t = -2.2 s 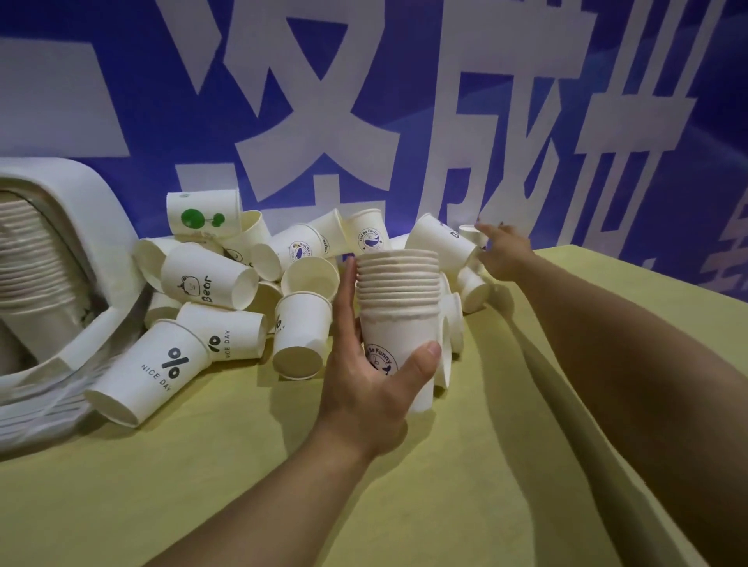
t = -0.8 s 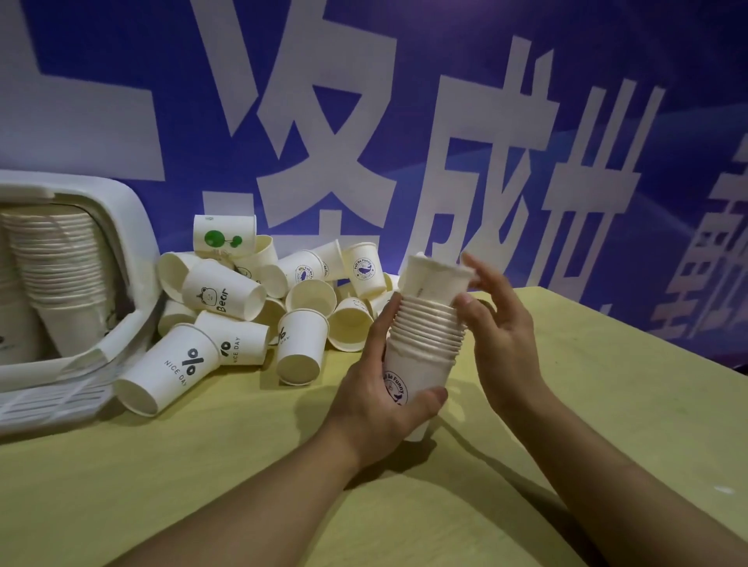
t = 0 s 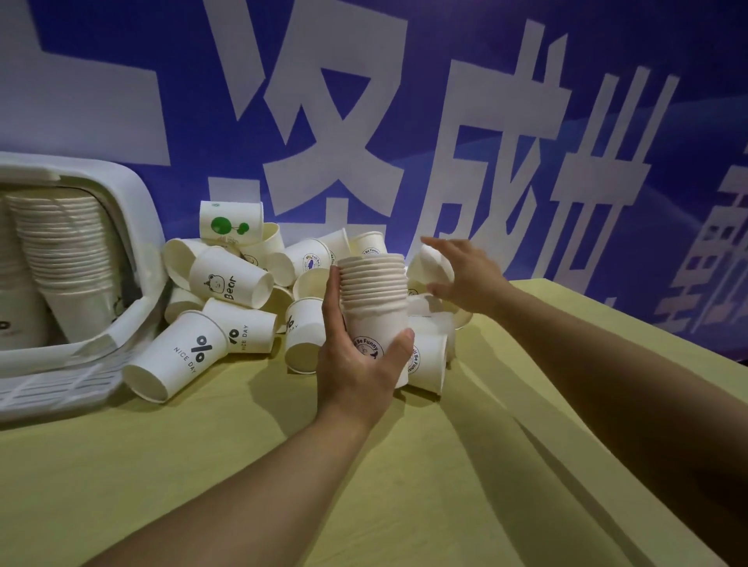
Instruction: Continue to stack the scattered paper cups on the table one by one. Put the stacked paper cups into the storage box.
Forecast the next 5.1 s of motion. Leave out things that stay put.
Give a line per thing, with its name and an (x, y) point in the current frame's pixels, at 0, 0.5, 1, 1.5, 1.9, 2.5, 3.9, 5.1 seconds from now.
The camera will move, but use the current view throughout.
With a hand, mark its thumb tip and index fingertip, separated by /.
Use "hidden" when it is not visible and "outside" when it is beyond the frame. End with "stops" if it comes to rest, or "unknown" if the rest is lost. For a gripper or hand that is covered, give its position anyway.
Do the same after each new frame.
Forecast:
stack of white paper cups: (375, 316) (395, 327) (430, 351) (410, 332) (365, 332) (322, 398) (129, 395) outside
paper cup with bear print: (430, 269) (463, 250) (474, 253) hidden hidden hidden hidden hidden
paper cup stack with blue whale logo base cup: hidden hidden hidden hidden (417, 367) (417, 331) (362, 353) (364, 352)
left hand: (411, 331)/(338, 262) (428, 344)/(363, 265) (459, 386)/(416, 283) (442, 360)/(381, 271) (409, 342)/(332, 254) (363, 401)/(284, 291) (184, 391)/(38, 278) outside
right hand: (423, 288)/(425, 237) (448, 256)/(486, 210) (471, 261)/(511, 220) (466, 276)/(441, 258) (395, 341)/(388, 299) (400, 331)/(419, 271) (335, 353)/(351, 310) (19, 443)/outside

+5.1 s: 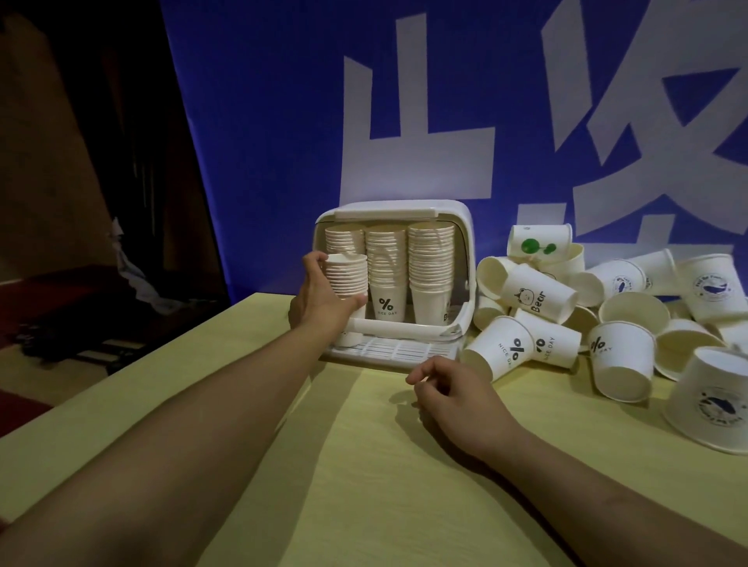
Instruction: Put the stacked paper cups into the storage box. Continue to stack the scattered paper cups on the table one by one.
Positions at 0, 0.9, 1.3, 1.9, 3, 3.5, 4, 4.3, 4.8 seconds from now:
paper cup stack with blue whale logo base cup: (713, 399) (713, 399) (711, 385) (635, 349) (622, 403) (685, 465) (668, 452) (645, 439) (619, 427)
paper cup with blue whale logo: outside outside outside outside outside (737, 354) (676, 349) (651, 343) (632, 342)
left hand: (362, 296)/(324, 260) (505, 322)/(473, 293) (632, 406)/(624, 378) (650, 389)/(596, 318) (674, 417)/(601, 328) (731, 494)/(688, 379) (708, 467)/(644, 342) (686, 454)/(627, 336) (672, 437)/(594, 321)
right hand: (420, 382)/(409, 383) (556, 347)/(547, 333) (681, 379)/(710, 333) (643, 376)/(681, 347) outside (731, 345)/outside outside (707, 342)/(700, 311) (670, 367)/(667, 323)

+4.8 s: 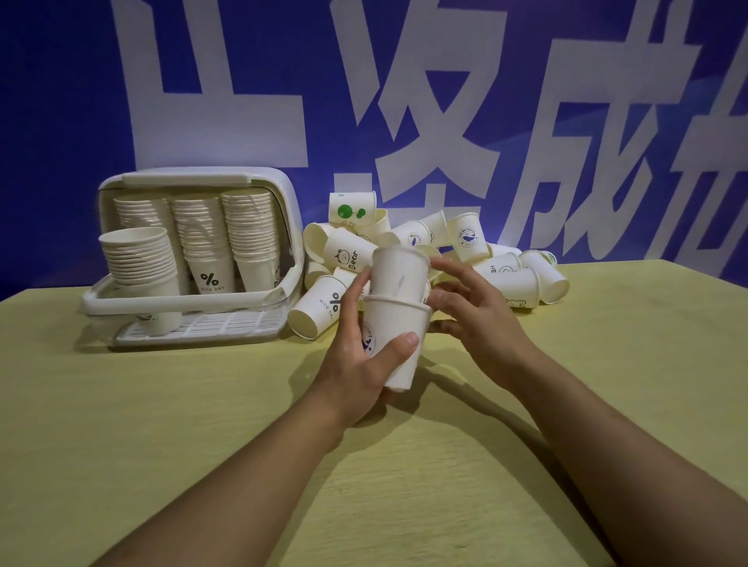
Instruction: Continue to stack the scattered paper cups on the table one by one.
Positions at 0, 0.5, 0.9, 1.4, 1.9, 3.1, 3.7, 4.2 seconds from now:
paper cup stack with blue whale logo base cup: (393, 341) (390, 333) (399, 337) (422, 358) (407, 351) (340, 312) (356, 324) (376, 323)
paper cup with Hi bunny print: (514, 288) (501, 289) (505, 294) (460, 262) (419, 279) hidden hidden hidden
paper cup with percent print: (411, 285) (411, 285) (411, 285) (411, 285) hidden (401, 299) hidden hidden
left hand: (419, 338)/(375, 264) (420, 337)/(374, 283) (425, 344)/(387, 270) (441, 369)/(423, 289) (431, 356)/(392, 288) (380, 317)/(323, 262) (397, 337)/(334, 256) (410, 326)/(358, 272)
right hand: (425, 292)/(421, 259) (494, 300)/(489, 269) (500, 315)/(486, 271) (461, 274)/(504, 223) (443, 297)/(445, 257) (395, 303)/(423, 262) (399, 291)/(388, 276) (452, 281)/(450, 261)

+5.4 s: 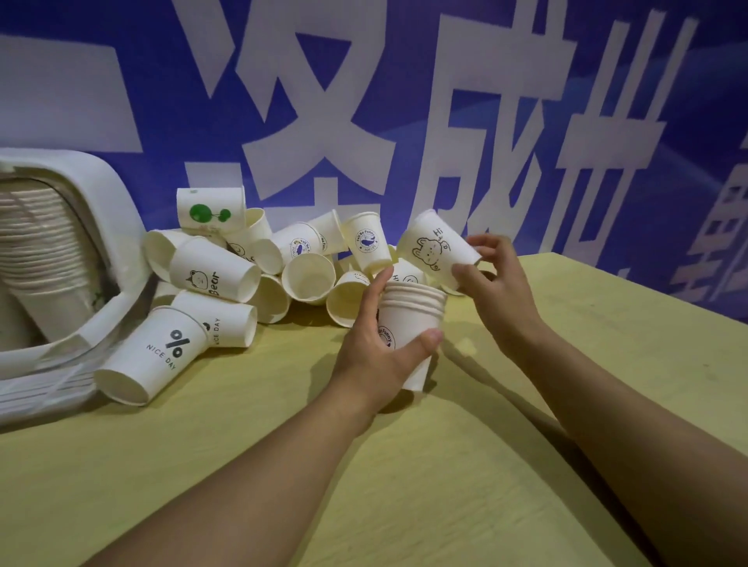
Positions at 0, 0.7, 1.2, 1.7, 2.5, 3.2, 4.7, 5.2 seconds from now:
paper cup stack with blue whale logo base cup: (409, 334) (393, 325) (397, 325) (397, 326) (399, 327) (354, 307) (403, 334) (380, 319)
paper cup with blue whale logo: (366, 241) (366, 241) (366, 241) (366, 241) (366, 241) (366, 241) (402, 243) hidden
left hand: (442, 328)/(391, 261) (427, 323)/(370, 262) (430, 321)/(374, 259) (432, 322)/(379, 257) (435, 325)/(383, 260) (387, 302)/(319, 254) (440, 330)/(382, 253) (412, 311)/(336, 251)
right hand: (452, 266)/(466, 243) (439, 263)/(433, 268) (475, 284)/(488, 255) (487, 311)/(473, 262) (465, 286)/(468, 253) (400, 257)/(393, 240) (410, 246)/(426, 212) (415, 255)/(396, 254)

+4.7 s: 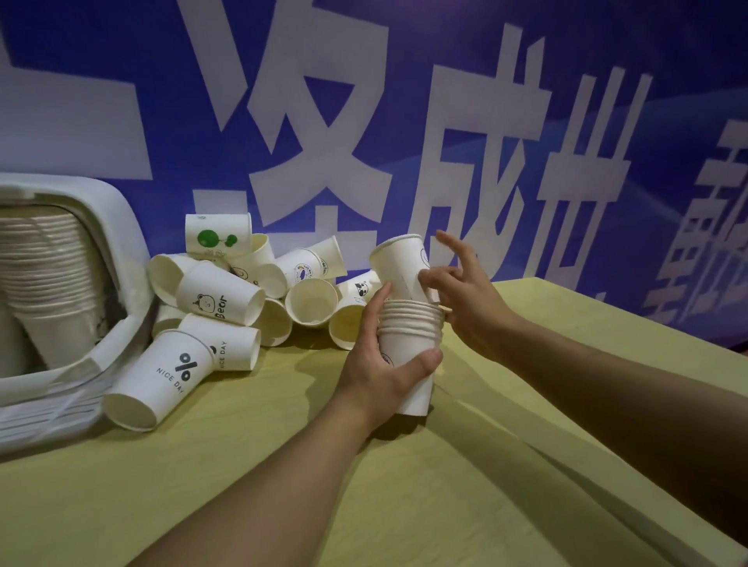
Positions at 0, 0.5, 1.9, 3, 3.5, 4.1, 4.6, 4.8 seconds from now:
paper cup stack with blue whale logo base cup: (409, 355) (386, 341) (396, 343) (379, 339) (397, 346) (340, 389) (242, 394) (241, 394)
paper cup with small dark print: hidden hidden (435, 306) (419, 303) (431, 260) (342, 311) hidden hidden
left hand: (445, 351)/(387, 278) (416, 333)/(343, 276) (429, 337)/(362, 268) (411, 330)/(347, 282) (432, 347)/(374, 277) (386, 392)/(296, 272) (294, 397)/(218, 308) (295, 398)/(218, 304)
right hand: (413, 272)/(426, 240) (417, 280)/(400, 279) (406, 244)/(429, 215) (416, 329)/(403, 279) (423, 271)/(440, 223) (351, 309)/(361, 282) (352, 305)/(353, 294) (344, 301)/(353, 297)

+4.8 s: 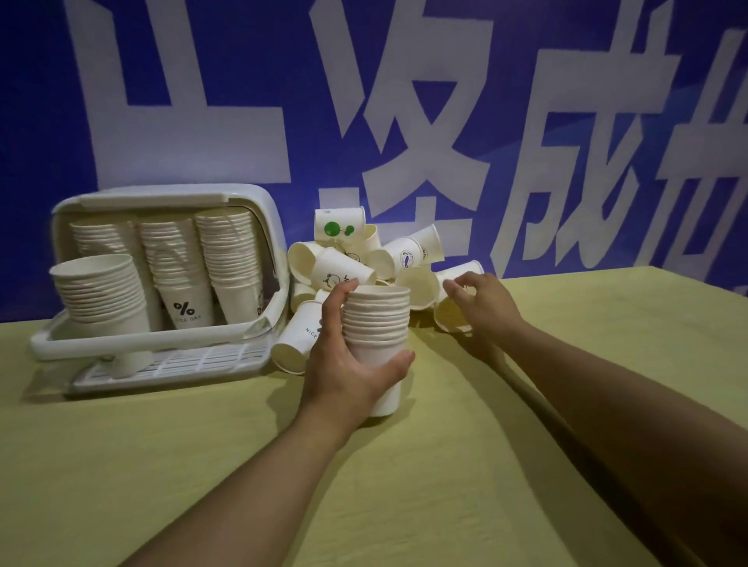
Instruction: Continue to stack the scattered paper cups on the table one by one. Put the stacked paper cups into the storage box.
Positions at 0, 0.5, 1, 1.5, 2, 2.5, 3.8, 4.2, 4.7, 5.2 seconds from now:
paper cup stack with blue whale logo base cup: (375, 348) (391, 360) (415, 385) (419, 389) (366, 359) (372, 361) (395, 379) (316, 340) (161, 265) (181, 280)
paper cup with bear print: (455, 312) (490, 301) (453, 287) (440, 286) hidden hidden hidden hidden hidden hidden
paper cup with panda print: (460, 275) (460, 275) (460, 275) (460, 275) (460, 275) (460, 275) (410, 273) hidden hidden hidden
left hand: (415, 356)/(359, 278) (432, 371)/(383, 284) (450, 388)/(412, 286) (458, 399)/(404, 277) (400, 355)/(351, 277) (405, 356)/(358, 278) (427, 385)/(378, 286) (349, 327)/(283, 252) (191, 252)/(102, 195) (209, 277)/(148, 234)
right hand: (445, 283)/(451, 281) (473, 299)/(514, 253) (480, 269)/(476, 275) (445, 290)/(470, 235) (431, 322)/(431, 277) (462, 318)/(458, 263) (427, 283)/(437, 244) (359, 301)/(355, 267) (268, 367)/(251, 353) (264, 368)/(248, 357)

